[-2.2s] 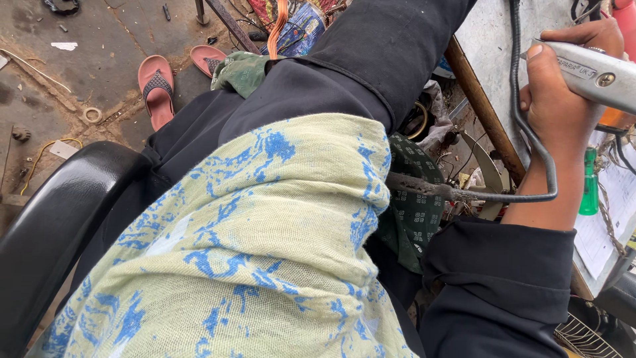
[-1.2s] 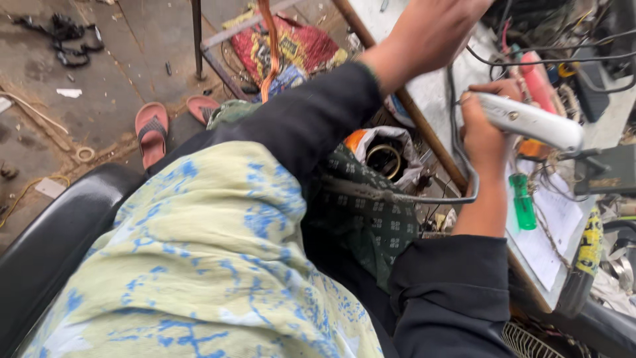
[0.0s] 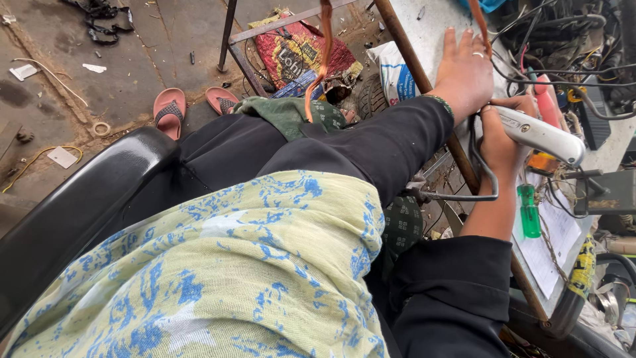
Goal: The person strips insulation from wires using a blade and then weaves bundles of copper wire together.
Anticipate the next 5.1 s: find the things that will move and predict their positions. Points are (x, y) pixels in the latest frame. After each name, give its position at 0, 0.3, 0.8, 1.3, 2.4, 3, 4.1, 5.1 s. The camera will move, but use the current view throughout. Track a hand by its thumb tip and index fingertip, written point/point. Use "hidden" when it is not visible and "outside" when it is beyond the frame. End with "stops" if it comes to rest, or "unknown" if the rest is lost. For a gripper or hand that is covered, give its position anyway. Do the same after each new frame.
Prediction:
silver utility knife: (534, 132) (531, 132) (536, 133) (540, 135) (552, 167) (550, 176) (559, 191) (550, 194)
copper wire bundle with black insulation: (489, 171) (489, 171) (489, 171) (489, 171) (485, 190) (556, 227) (532, 199) (507, 193)
left hand: (482, 71)/(481, 48) (481, 71)/(480, 52) (482, 60)/(481, 46) (485, 69)/(483, 39) outside outside (488, 121)/(515, 136) (481, 140)/(487, 135)
right hand: (489, 107)/(496, 106) (486, 110)/(494, 108) (487, 116)/(491, 112) (486, 114)/(495, 113) (496, 138)/(502, 135) (501, 149)/(505, 146) (506, 157)/(507, 153) (497, 172)/(504, 170)

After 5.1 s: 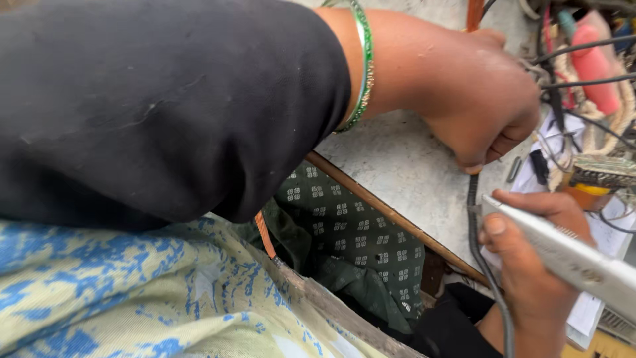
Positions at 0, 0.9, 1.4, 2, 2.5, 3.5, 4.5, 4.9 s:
silver utility knife: (574, 261) (582, 249) (605, 272) (588, 267) (569, 283) (578, 264) (587, 256) (580, 265)
copper wire bundle with black insulation: (492, 280) (506, 290) (495, 277) (475, 255) (458, 266) (464, 271) (474, 272) (470, 272)
left hand: (463, 174)/(475, 162) (467, 160)/(473, 158) (467, 166)/(481, 154) (467, 160)/(471, 145) (463, 154)/(449, 124) (475, 163)/(478, 142) (491, 167)/(477, 146) (508, 157)/(481, 141)
right hand: (492, 217)/(505, 209) (504, 221)/(516, 203) (551, 216)/(576, 210) (538, 190)/(573, 170) (498, 210)/(503, 180) (492, 215)/(511, 191) (508, 208)/(522, 190) (504, 213)/(518, 198)

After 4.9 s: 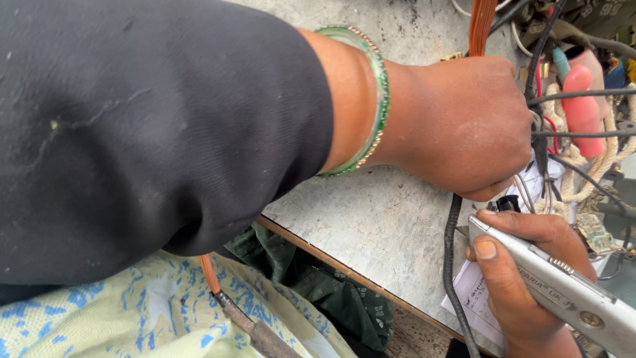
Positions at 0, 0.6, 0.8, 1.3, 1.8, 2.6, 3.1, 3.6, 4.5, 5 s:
silver utility knife: (566, 296) (517, 286) (507, 284) (514, 273) (503, 282) (504, 281) (508, 285) (511, 281) (516, 281) (527, 273)
copper wire bundle with black insulation: (453, 298) (461, 283) (460, 286) (461, 290) (463, 294) (458, 292) (460, 289) (458, 289) (456, 284) (463, 285)
left hand: (489, 177)/(461, 159) (490, 184)/(454, 162) (492, 188)/(458, 164) (500, 194)/(463, 166) (501, 190)/(464, 166) (505, 192)/(463, 166) (508, 186)/(467, 161) (503, 187)/(462, 159) (497, 179)/(460, 153) (503, 172)/(469, 153)
right hand: (486, 237)/(501, 221) (468, 242)/(482, 227) (458, 241)/(473, 226) (468, 235)/(477, 223) (461, 242)/(467, 232) (471, 240)/(485, 228) (453, 242)/(462, 230) (471, 239)/(487, 226) (473, 239)/(489, 224) (480, 229)/(498, 216)

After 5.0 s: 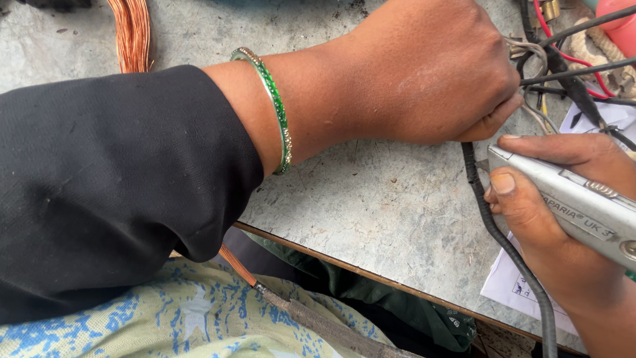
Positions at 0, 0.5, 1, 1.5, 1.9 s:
silver utility knife: (582, 207) (584, 202) (593, 235) (597, 214) (603, 218)
copper wire bundle with black insulation: (507, 247) (510, 242) (518, 252) (527, 272) (530, 279)
left hand: (500, 97)/(453, 94) (506, 90)/(451, 90) (508, 98)/(448, 97) (493, 139)/(443, 136) (499, 137)/(437, 135)
right hand: (500, 175)/(519, 150) (497, 169)/(512, 146) (516, 199)/(532, 185) (522, 192)/(534, 170) (515, 194)/(530, 173)

